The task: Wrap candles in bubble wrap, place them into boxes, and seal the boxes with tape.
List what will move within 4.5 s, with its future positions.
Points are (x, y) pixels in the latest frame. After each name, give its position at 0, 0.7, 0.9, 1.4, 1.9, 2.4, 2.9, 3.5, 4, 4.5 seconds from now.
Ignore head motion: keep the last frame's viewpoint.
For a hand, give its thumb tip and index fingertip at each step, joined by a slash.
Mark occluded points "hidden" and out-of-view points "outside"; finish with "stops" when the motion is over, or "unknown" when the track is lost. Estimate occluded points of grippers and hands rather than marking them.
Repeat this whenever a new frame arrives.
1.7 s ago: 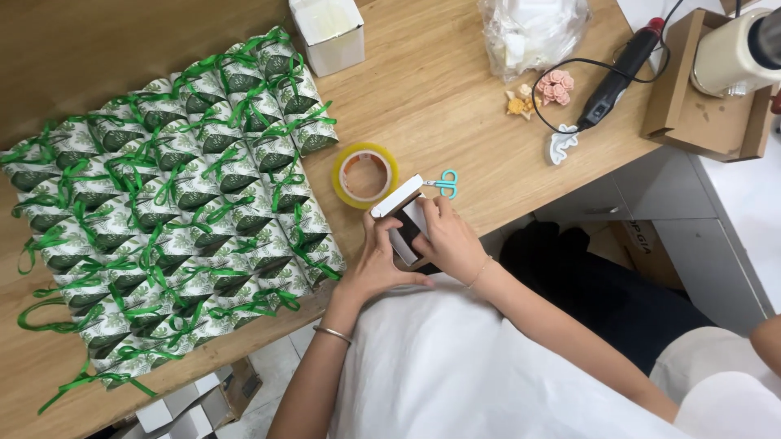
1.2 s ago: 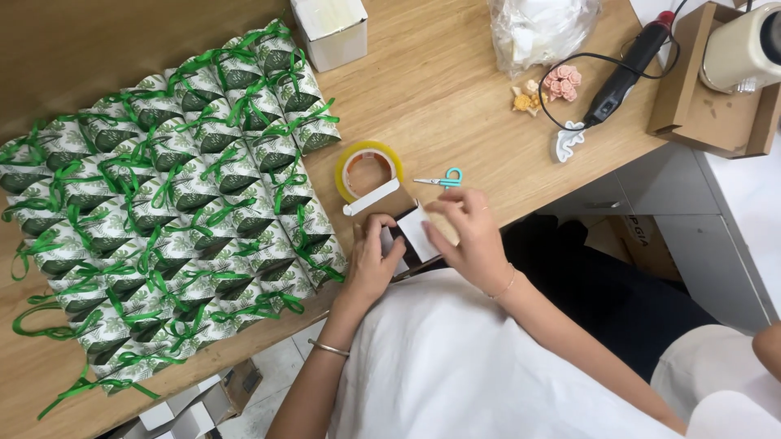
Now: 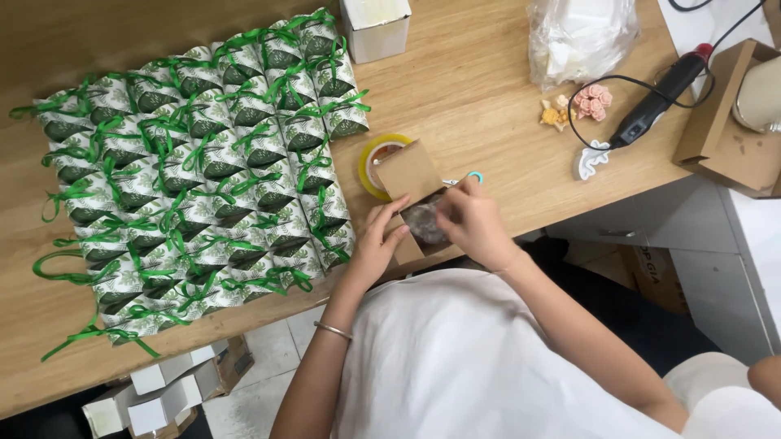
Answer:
small white cardboard box: (417, 224) (422, 265) stops
clear plastic wrap bag: (423, 222) (439, 193) (443, 228) (385, 246) (379, 252) (339, 239) (322, 249) (316, 209) (353, 241) (304, 179)
leaf-print candle with green ribbon: (345, 117) (345, 117) (345, 117) (345, 117) (345, 117) (345, 117) (357, 138) (364, 117) (357, 172) (346, 173)
left hand: (408, 229)/(406, 199) (430, 208)/(405, 208) (408, 214)/(404, 193) (387, 220)/(334, 216) (348, 247)/(338, 243) (325, 254)/(289, 223) (285, 258)/(281, 244) (288, 231)/(271, 205) (312, 217)/(293, 176) (330, 229)/(294, 163)
right hand: (443, 216)/(445, 209) (490, 173)/(500, 169) (473, 187)/(481, 178) (413, 230)/(398, 224) (407, 216)/(384, 202) (394, 250)/(346, 186) (356, 117)/(349, 104) (397, 119)/(399, 110) (389, 177)/(391, 164) (371, 201)/(376, 190)

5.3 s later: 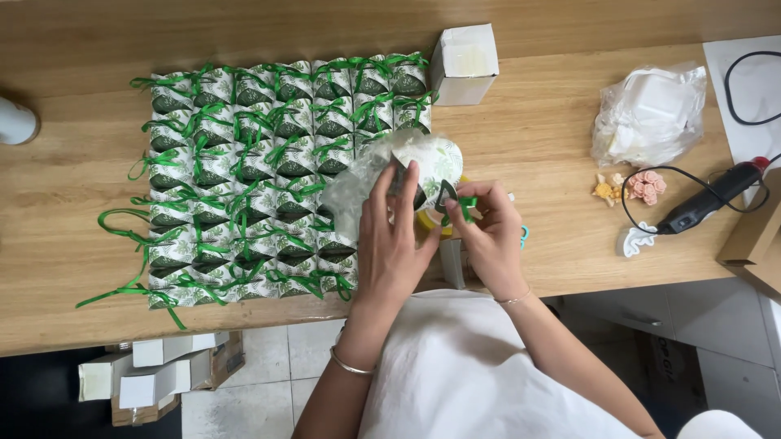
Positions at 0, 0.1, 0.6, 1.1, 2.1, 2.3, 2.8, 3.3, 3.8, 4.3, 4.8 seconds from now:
clear plastic wrap bag: (361, 185) (360, 176) (328, 187) (341, 191) (416, 194) (419, 182) (440, 187) (475, 184) (502, 210) (508, 219) (472, 214)
leaf-print candle with green ribbon: (428, 173) (425, 171) (407, 191) (409, 208) (413, 186) (411, 200) (443, 202) (452, 208) (486, 225) (495, 236) (474, 217)
left hand: (437, 230)/(412, 162) (432, 223)/(414, 158) (429, 220)/(394, 165) (425, 236)/(384, 182) (378, 182)/(377, 177) (383, 169)/(376, 171) (428, 158)/(430, 159) (438, 208)/(404, 140) (484, 246)/(482, 182) (489, 244)/(483, 177) (467, 221)/(456, 183)
right hand: (453, 206)/(461, 196) (444, 218)/(451, 201) (440, 223)/(448, 199) (438, 191)/(426, 189) (448, 163)/(454, 179) (461, 156)/(461, 170) (444, 201)/(445, 182) (508, 162)/(522, 126) (536, 189)/(556, 159) (534, 205)/(543, 179) (544, 223)/(503, 204)

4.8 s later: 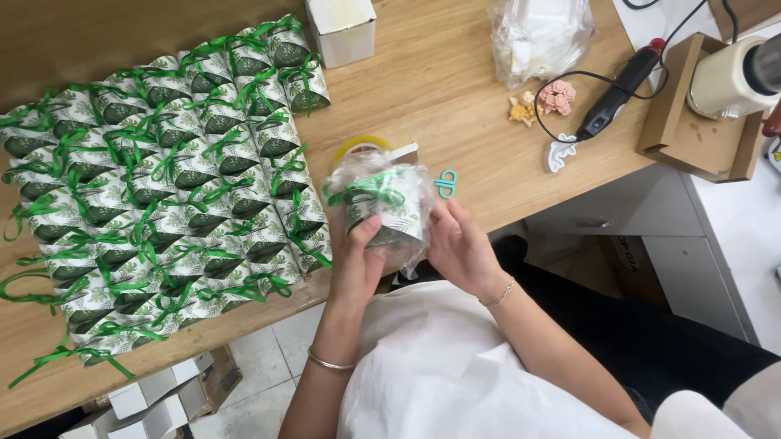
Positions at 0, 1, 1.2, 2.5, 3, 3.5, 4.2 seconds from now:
small white cardboard box: (403, 159) (402, 205) (397, 212) (394, 202) (402, 206) (399, 212) (396, 207)
clear plastic wrap bag: (383, 207) (419, 203) (425, 197) (392, 203) hidden hidden hidden
leaf-print candle with green ribbon: (386, 210) (418, 207) (423, 199) (392, 204) hidden hidden hidden
left hand: (376, 219)/(361, 176) (397, 230)/(380, 192) (386, 230)/(372, 204) (385, 221)/(359, 181) (403, 228)/(386, 190) (398, 228)/(369, 208) (376, 225)/(367, 193)
right hand: (457, 197)/(418, 184) (440, 201)/(426, 182) (423, 208)/(444, 180) (433, 204)/(432, 189) (426, 210)/(416, 203) (380, 159)/(369, 130) (419, 227)/(410, 224)

